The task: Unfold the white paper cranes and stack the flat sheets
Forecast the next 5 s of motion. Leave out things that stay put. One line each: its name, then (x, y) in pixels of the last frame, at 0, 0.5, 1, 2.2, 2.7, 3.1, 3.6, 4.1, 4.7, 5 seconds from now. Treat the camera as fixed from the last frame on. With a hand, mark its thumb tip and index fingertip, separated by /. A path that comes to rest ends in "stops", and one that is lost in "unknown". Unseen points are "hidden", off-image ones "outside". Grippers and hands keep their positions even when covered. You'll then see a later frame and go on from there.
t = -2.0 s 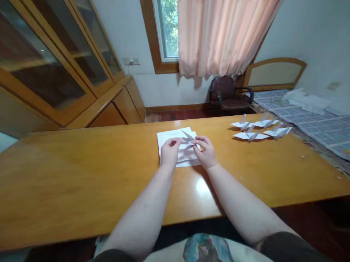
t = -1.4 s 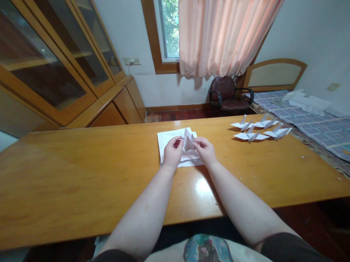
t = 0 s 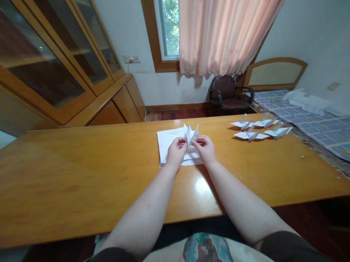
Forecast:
white paper crane: (191, 137) (190, 136) (191, 136) (192, 139) (192, 140) (194, 139) (195, 137) (193, 139) (197, 140) (199, 139)
left hand: (187, 143)/(186, 141) (186, 142)/(184, 139) (191, 145)/(191, 141) (188, 144)/(187, 142) (188, 144)/(189, 142) (188, 144)/(191, 143) (189, 145)/(189, 138) (190, 148)/(193, 140) (194, 150)/(193, 146) (196, 151)/(199, 150)
right hand: (192, 142)/(195, 141) (194, 142)/(196, 143) (196, 145)/(196, 144) (198, 147)/(197, 143) (195, 147)/(197, 145) (197, 143)/(202, 141) (200, 139)/(202, 136) (195, 142)/(195, 142) (205, 136)/(204, 137) (206, 136)/(204, 137)

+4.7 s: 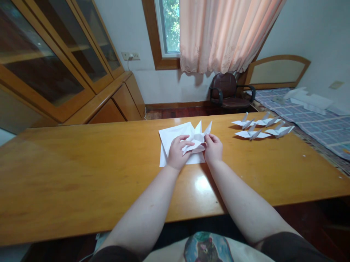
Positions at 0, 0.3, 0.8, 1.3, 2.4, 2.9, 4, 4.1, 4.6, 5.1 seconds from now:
white paper crane: (197, 139) (200, 137) (193, 142) (184, 136) (190, 139) (191, 139) (195, 138) (195, 138) (194, 138) (191, 137)
left hand: (194, 149)/(194, 145) (197, 150)/(200, 149) (189, 142)/(188, 141) (180, 138)/(178, 138) (190, 144)/(180, 129) (184, 139)/(179, 133) (190, 141)/(190, 138) (192, 143)/(190, 138) (194, 144)/(190, 138) (190, 143)/(190, 139)
right hand: (206, 135)/(204, 136) (207, 135)/(205, 136) (199, 141)/(203, 137) (201, 138)/(201, 140) (196, 139)/(197, 138) (197, 139)/(197, 139) (192, 145)/(195, 142) (193, 145)/(195, 142) (193, 145)/(195, 142) (203, 138)/(197, 140)

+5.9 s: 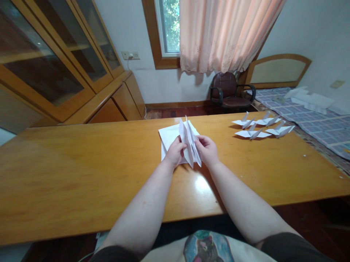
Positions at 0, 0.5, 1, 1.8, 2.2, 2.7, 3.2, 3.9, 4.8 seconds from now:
white paper crane: (189, 143) (192, 142) (190, 138) (191, 134) (191, 136) (192, 137) (192, 136) (200, 135) (195, 137)
left hand: (186, 147)/(188, 136) (189, 141)/(185, 139) (184, 141)/(180, 139) (187, 144)/(188, 133) (190, 145)/(189, 132) (186, 140)/(187, 137) (190, 141)/(190, 140) (195, 145)/(194, 145) (192, 141)/(188, 142)
right hand: (195, 140)/(194, 138) (200, 138)/(201, 135) (197, 139)/(202, 138) (196, 140)/(197, 138) (198, 139)/(199, 138) (199, 137)/(200, 136) (192, 143)/(198, 133) (194, 143)/(195, 139) (198, 141)/(199, 138)

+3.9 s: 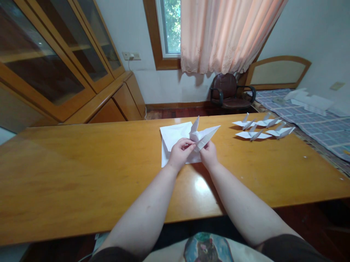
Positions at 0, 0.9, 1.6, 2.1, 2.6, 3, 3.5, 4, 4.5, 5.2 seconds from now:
white paper crane: (200, 136) (196, 138) (193, 138) (195, 138) (201, 137) (195, 138) (192, 137) (188, 137) stops
left hand: (195, 146)/(195, 145) (192, 142)/(189, 143) (188, 140)/(188, 139) (190, 142)/(188, 142) (191, 145)/(194, 142) (188, 148)/(190, 137) (186, 146)/(186, 133) (187, 145)/(182, 133) (183, 143)/(181, 134) (180, 137)/(179, 137)
right hand: (194, 144)/(196, 140) (198, 141)/(200, 139) (200, 137)/(200, 137) (196, 142)/(196, 139) unknown

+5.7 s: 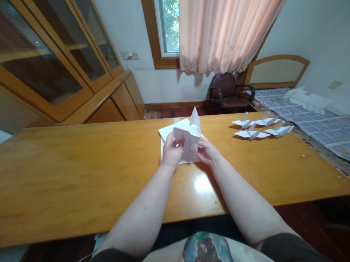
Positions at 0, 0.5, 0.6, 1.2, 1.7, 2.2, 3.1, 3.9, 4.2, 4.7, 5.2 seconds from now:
white paper crane: (189, 137) (189, 145) (190, 145) (192, 148) (192, 144) (193, 138) (191, 135) (188, 136) (187, 135) (183, 136) (184, 139)
left hand: (185, 140)/(179, 131) (183, 141)/(183, 137) (183, 142)/(184, 137) (186, 139)/(182, 135) (180, 137)/(176, 133) (178, 136)/(181, 133) (185, 138)/(180, 130) (178, 133)/(180, 131) (177, 134)/(176, 131) (189, 146)/(185, 142) (184, 145)/(180, 144)
right hand: (194, 143)/(191, 136) (210, 138)/(198, 137) (216, 135)/(199, 136) (207, 140)/(203, 141) (211, 134)/(212, 136) (212, 137)/(206, 139) (202, 139)/(203, 141) (194, 142)/(201, 136) (196, 139)/(198, 141) (197, 144)/(197, 147) (191, 148)/(191, 150)

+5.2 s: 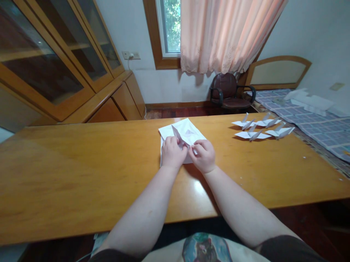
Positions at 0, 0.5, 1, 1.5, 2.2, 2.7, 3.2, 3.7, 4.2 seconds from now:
white paper crane: (184, 139) (188, 138) (190, 141) (194, 137) (195, 142) (192, 139) (194, 140) (190, 141) (186, 134)
left hand: (184, 145)/(180, 144) (181, 143)/(176, 135) (180, 141)/(180, 138) (174, 136)/(175, 137) (182, 144)/(182, 132) (177, 140)/(179, 138) (179, 141)/(180, 142) (169, 138)/(171, 137) (168, 136)/(170, 129)
right hand: (191, 149)/(191, 150) (192, 148)/(192, 144) (195, 141)/(195, 138) (203, 139)/(201, 136) (201, 137)/(199, 137) (200, 137)/(200, 141) (204, 138)/(203, 140) (204, 136)/(204, 140) (200, 138)/(204, 135)

